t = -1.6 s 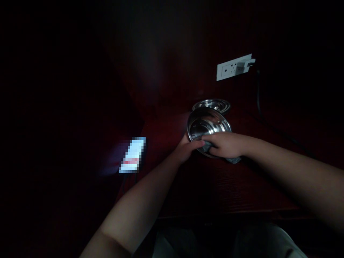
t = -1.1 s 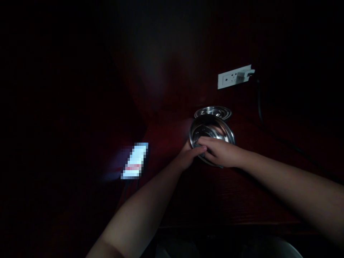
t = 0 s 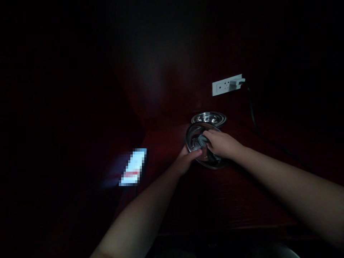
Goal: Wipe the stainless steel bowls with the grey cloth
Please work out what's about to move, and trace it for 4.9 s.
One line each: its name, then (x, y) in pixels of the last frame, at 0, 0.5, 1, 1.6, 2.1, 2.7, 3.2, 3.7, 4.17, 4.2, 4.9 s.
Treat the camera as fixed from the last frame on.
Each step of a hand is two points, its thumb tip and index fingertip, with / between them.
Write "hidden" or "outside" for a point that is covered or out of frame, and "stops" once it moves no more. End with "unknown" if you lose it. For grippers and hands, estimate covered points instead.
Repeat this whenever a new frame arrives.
stainless steel bowl: (206, 144) (205, 144) (202, 142) (202, 140) (202, 143) (203, 141) (200, 140) (204, 147) (201, 143) (201, 143) (203, 145)
grey cloth: (204, 141) (203, 145) (223, 120) (222, 134) (224, 138) (226, 138) (226, 140) (228, 144) stops
left hand: (203, 151)/(202, 138) (202, 152)/(199, 138) (200, 152)/(196, 138) (195, 151)/(193, 138) (192, 148)/(198, 144) (186, 140)/(195, 138) (192, 150)/(192, 141) (192, 154)/(194, 146) (193, 147)/(189, 137) (193, 147)/(190, 138) (193, 154)/(193, 142)
right hand: (207, 143)/(203, 139) (206, 148)/(204, 146) (220, 123)/(221, 123) (215, 129)/(214, 130) (215, 129)/(215, 134) (215, 128)/(215, 132) (215, 130)/(215, 135) stops

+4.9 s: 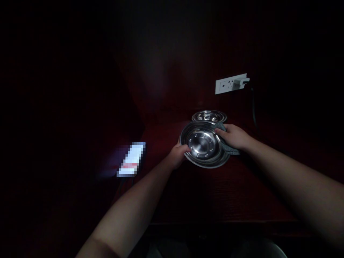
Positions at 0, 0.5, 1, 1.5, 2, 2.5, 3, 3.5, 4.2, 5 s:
stainless steel bowl: (202, 142) (202, 143) (200, 142) (202, 144) (203, 145) (202, 146) (204, 148) (202, 149) (203, 155) (200, 143)
grey cloth: (226, 141) (225, 141) (224, 142) (225, 143) (225, 143) (225, 144) (226, 145) (226, 147) (225, 149) (224, 144)
left hand: (191, 150)/(192, 138) (192, 150)/(193, 139) (193, 141)/(189, 130) (191, 142)/(193, 136) (192, 140)/(196, 135) (189, 136)/(193, 133) (190, 138)/(196, 141) (185, 133)/(191, 130) (189, 139)/(197, 137) (188, 138)/(190, 133)
right hand: (215, 130)/(214, 136) (215, 130)/(215, 136) (214, 131)/(214, 136) (213, 131)/(213, 137) (213, 131)/(214, 137) (212, 133)/(212, 138) (211, 134)/(212, 139) (211, 135)/(210, 140) (208, 140)/(208, 145) (213, 132)/(211, 137)

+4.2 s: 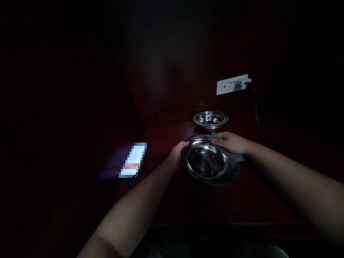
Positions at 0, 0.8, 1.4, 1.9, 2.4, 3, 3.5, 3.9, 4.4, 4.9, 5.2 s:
stainless steel bowl: (205, 156) (202, 144) (202, 144) (202, 143) (202, 143) (203, 145) stops
left hand: (190, 140)/(198, 137) (190, 139)/(191, 133) (187, 136)/(191, 131) (189, 137)/(193, 133) (189, 137)/(194, 133) (190, 136)/(198, 134) (190, 136)/(198, 135) (190, 136)/(199, 135) stops
right hand: (209, 141)/(209, 146) (214, 133)/(212, 137) stops

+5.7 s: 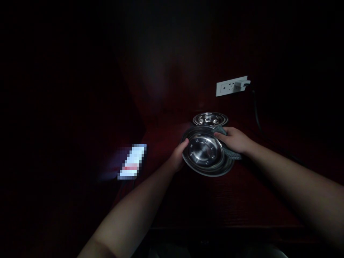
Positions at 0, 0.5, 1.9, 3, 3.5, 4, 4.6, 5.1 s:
left hand: (190, 138)/(202, 140) (188, 136)/(199, 136) (189, 138)/(195, 135) (191, 138)/(199, 136) (190, 138)/(201, 139) (188, 137)/(201, 139) (191, 141)/(197, 139) (190, 144)/(198, 145)

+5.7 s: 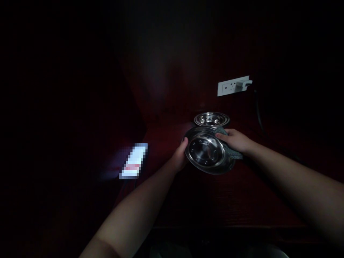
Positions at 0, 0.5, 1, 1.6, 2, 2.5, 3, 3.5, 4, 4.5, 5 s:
stainless steel bowl: (206, 148) (203, 143) (204, 143) (202, 141) (202, 142) (203, 142) (204, 143) (204, 146) (202, 142) stops
grey cloth: (228, 147) (226, 145) (226, 145) (224, 141) (224, 144) (225, 145) (226, 146) stops
left hand: (188, 136)/(200, 136) (191, 140)/(193, 135) (192, 141)/(196, 135) (189, 141)/(191, 134) (190, 141)/(192, 135) (191, 141)/(195, 136) (193, 141)/(198, 136) (190, 138)/(201, 140) (191, 139)/(193, 133) (191, 138)/(195, 134) (191, 139)/(196, 135)
right hand: (215, 135)/(214, 140) (215, 134)/(214, 138) (216, 133)/(214, 136) (217, 132)/(218, 132) (217, 133)/(216, 132) (217, 133)/(213, 133) stops

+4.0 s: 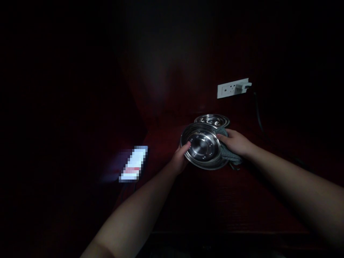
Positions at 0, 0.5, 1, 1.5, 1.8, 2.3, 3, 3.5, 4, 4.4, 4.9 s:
left hand: (191, 141)/(193, 135) (191, 140)/(195, 136) (191, 140)/(196, 137) (191, 140)/(196, 136) (192, 141)/(194, 135) (219, 177)/(238, 172) (197, 130)/(194, 121) (196, 144)/(187, 132) (194, 142)/(177, 125) (193, 149)/(188, 135) (191, 150)/(192, 136)

